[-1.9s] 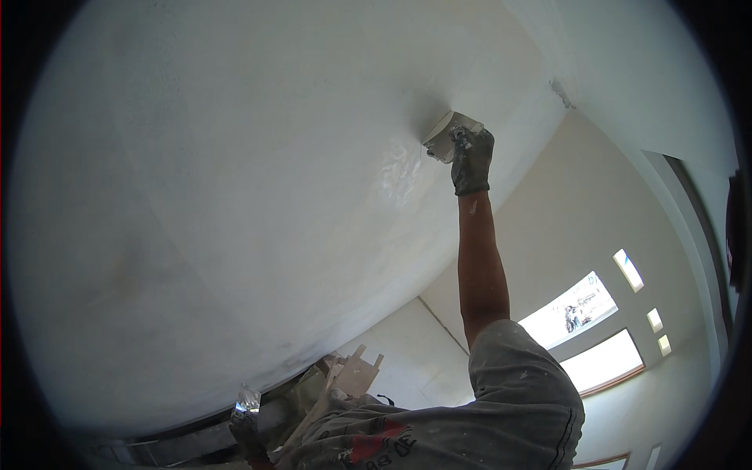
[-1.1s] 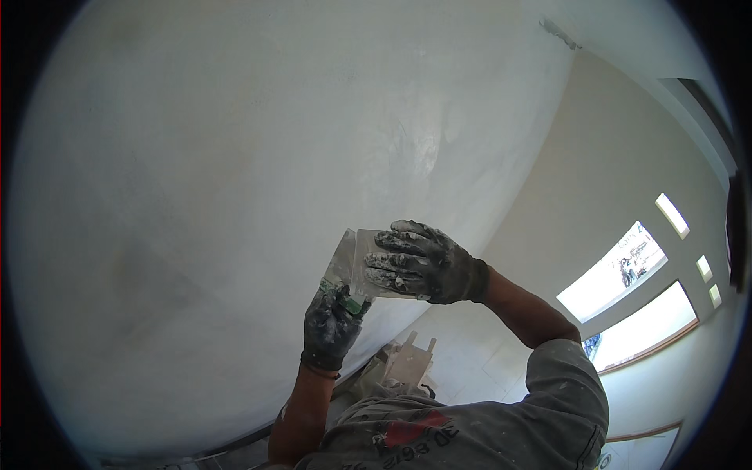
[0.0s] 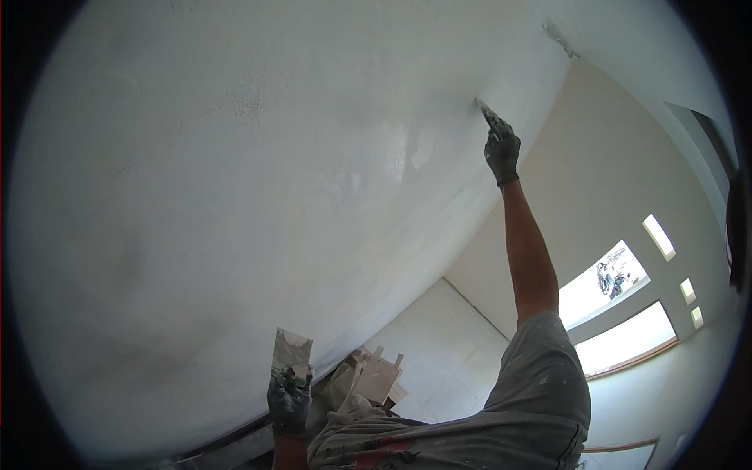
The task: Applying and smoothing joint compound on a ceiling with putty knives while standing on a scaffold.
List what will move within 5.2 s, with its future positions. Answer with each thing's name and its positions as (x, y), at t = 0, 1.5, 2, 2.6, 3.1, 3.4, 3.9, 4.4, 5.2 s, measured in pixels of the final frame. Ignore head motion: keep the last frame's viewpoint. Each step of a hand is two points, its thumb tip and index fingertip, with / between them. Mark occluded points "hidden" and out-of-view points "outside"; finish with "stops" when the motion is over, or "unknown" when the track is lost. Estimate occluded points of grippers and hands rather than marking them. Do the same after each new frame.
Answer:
wide metal scraper blade: (488, 115) (377, 333) (363, 343) (363, 343) (352, 313) (301, 307) (328, 290) (293, 288) (355, 266)
green-handled putty knife: (291, 357) (282, 350) (316, 368) (88, 251) (48, 271) (29, 269) (25, 254) (44, 260) (42, 260)
left hand: (276, 376)/(280, 360) (297, 386)/(285, 368) (316, 399)/(322, 373) (91, 299)/(80, 262) (57, 300)/(45, 272) unknown
right hand: (486, 128)/(484, 111) (394, 347)/(387, 325) (379, 368)/(376, 340) (373, 354)/(367, 345) (341, 317)/(349, 311) (297, 319)/(312, 307) (323, 302)/(327, 290) (294, 323)/(313, 295) (356, 299)/(360, 273)

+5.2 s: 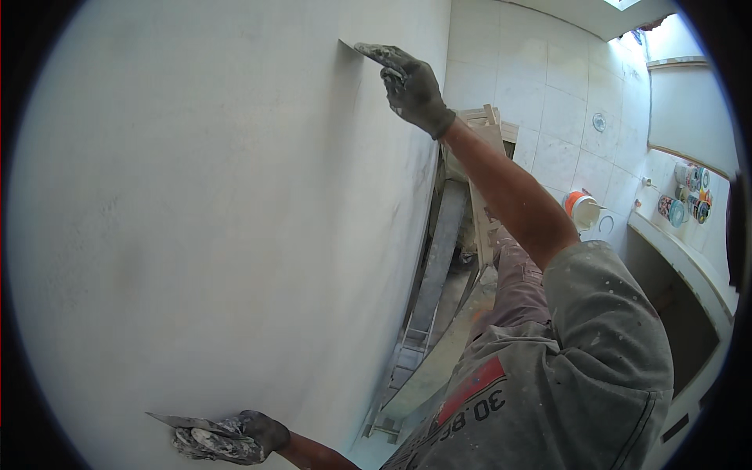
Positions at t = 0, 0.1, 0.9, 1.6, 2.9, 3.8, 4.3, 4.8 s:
wide metal scraper blade: (361, 52) (358, 92) (350, 223) outside (334, 154) (358, 191) (398, 62) (419, 63)
green-handled putty knife: (184, 423) (186, 423) (204, 384) (230, 383) (220, 364) (209, 345) (213, 383) (207, 401)
left hand: (237, 421)/(196, 440) (230, 417)/(196, 434) (236, 395)/(211, 411) (236, 373)/(222, 378) (235, 377)/(207, 372) (230, 356)/(208, 356) (246, 379)/(230, 381) (242, 395)/(230, 396)
right hand: (397, 79)/(372, 53) (385, 118)/(363, 94) (354, 199)/(350, 202) outside (359, 182)/(338, 160) (369, 171)/(359, 172) (412, 47)/(403, 48) (415, 59)/(410, 59)

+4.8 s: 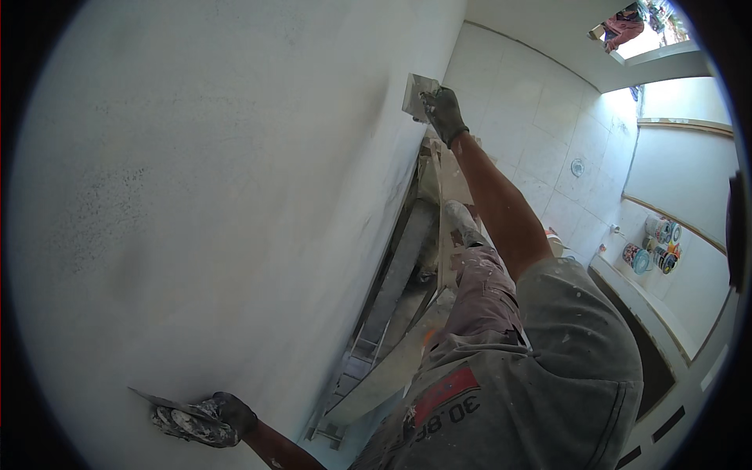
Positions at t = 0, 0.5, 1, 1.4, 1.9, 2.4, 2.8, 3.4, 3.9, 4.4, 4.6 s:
wide metal scraper blade: (419, 96) (361, 178) (342, 263) (325, 277) (368, 178) (399, 80) (378, 77) (367, 158) (336, 261) (362, 234) (344, 230)
green-handled putty knife: (173, 407) (157, 398) (157, 365) (173, 373) (189, 387) (190, 389) (180, 381) (196, 344) (193, 356) (188, 338) (190, 348)
left hand: (206, 402)/(195, 403) (201, 397)/(191, 398) (193, 385)/(184, 387) (196, 384)/(187, 387) (214, 392)/(199, 397) (224, 392)/(209, 396) (227, 388)/(210, 389) (214, 360)/(199, 358) (197, 372)/(183, 369) (197, 369)/(183, 364) (195, 368)/(180, 361)
right hand: (417, 92)/(411, 91) (369, 196)/(362, 175) (351, 268)/(345, 254) (343, 271)/(340, 260) (368, 170)/(365, 169) (414, 74)/(404, 76) (398, 57)/(392, 62) (371, 185)/(362, 159) (350, 273)/(341, 256) (356, 255)/(351, 240) (343, 223)/(340, 214)

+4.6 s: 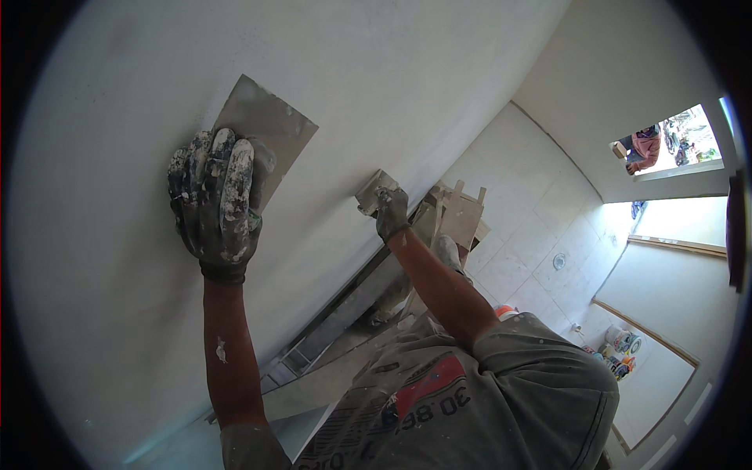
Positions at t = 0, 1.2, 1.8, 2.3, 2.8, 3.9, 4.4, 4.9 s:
wide metal scraper blade: (375, 192) (354, 173) (294, 216) (290, 207) (336, 173) (411, 259) (408, 227) (403, 279)
green-handled putty knife: (264, 135) (273, 117) (289, 343) (311, 323) (316, 327) (368, 280) (361, 287) (362, 302)
left hand: (242, 164)/(240, 141) (250, 158)/(251, 123) (297, 346)/(289, 332) (317, 342)/(311, 333) (321, 341)/(318, 329) (372, 302)/(367, 288) (367, 310)/(355, 304) (369, 330)/(362, 319)
right hand: (379, 184)/(377, 178) (348, 198)/(353, 170) (311, 229)/(301, 201) (296, 230)/(289, 196) (324, 204)/(323, 166) (433, 252)/(425, 256) (439, 243)/(427, 228) (410, 289)/(402, 282)

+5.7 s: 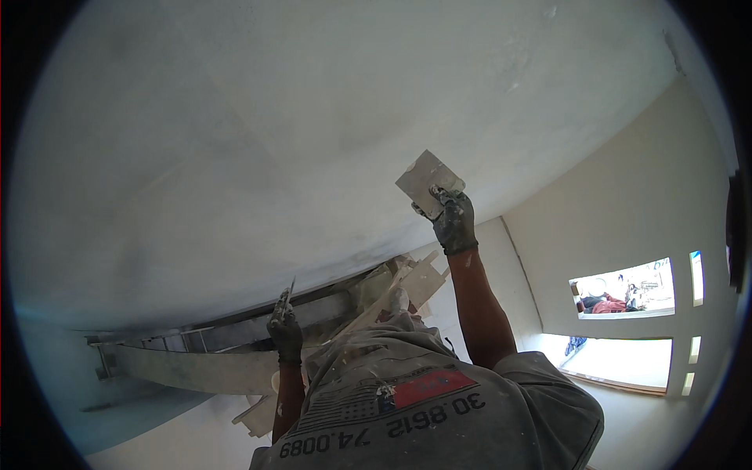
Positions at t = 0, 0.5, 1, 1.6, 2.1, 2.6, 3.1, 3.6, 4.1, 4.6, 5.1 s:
wide metal scraper blade: (429, 182) (383, 142) (405, 143) (302, 173) (312, 167) (390, 152) (301, 286) (278, 307) (292, 368) (292, 367) (296, 371)
green-handled putty knife: (286, 300) (281, 325) (272, 317) (263, 332) (266, 323) (267, 318) (272, 303) (301, 393) (315, 399) (307, 399) (302, 400)
left hand: (291, 309)/(288, 294) (283, 336)/(279, 324) (272, 332)/(269, 319) (264, 343)/(261, 330) (265, 334)/(262, 321) (265, 333)/(264, 321) (281, 327)/(276, 316) (317, 402)/(307, 395) (313, 395)/(316, 394) (307, 397)/(310, 394) (302, 401)/(305, 398)
right hand: (435, 189)/(430, 179) (361, 166)/(378, 147) (397, 165)/(406, 143) (308, 200)/(306, 170) (318, 188)/(320, 159) (369, 172)/(384, 145) (308, 273)/(304, 275) (277, 300)/(276, 301) (292, 365)/(291, 364) (295, 370)/(295, 365) (302, 373)/(300, 369)

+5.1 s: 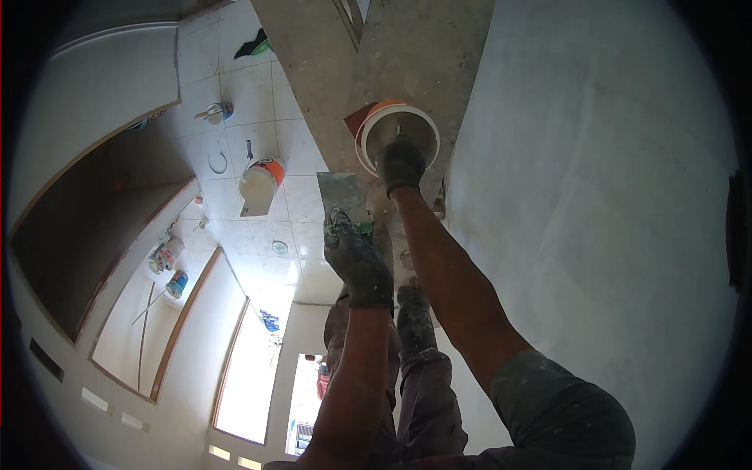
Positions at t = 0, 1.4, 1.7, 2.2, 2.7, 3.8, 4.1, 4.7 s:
wide metal scraper blade: (397, 132) (397, 134) (407, 132) (386, 138) (396, 146) (383, 146) (403, 151) (499, 325)
green-handled putty knife: (342, 201) (337, 199) (343, 197) (338, 196) (341, 197) (330, 198) (334, 200) (387, 215)
left hand: (343, 216)/(347, 203) (335, 217)/(342, 204) (339, 213)/(349, 201) (344, 214)/(349, 202) (351, 212)/(350, 207) (335, 213)/(340, 205) (341, 217)/(345, 206) (373, 250)/(378, 228)
right hand: (389, 147)/(398, 141) (397, 140)/(399, 132) (405, 139)/(412, 129) (390, 140)/(392, 132) (413, 139)/(415, 130) (394, 139)/(400, 130) (421, 144)/(422, 131) (565, 334)/(549, 317)

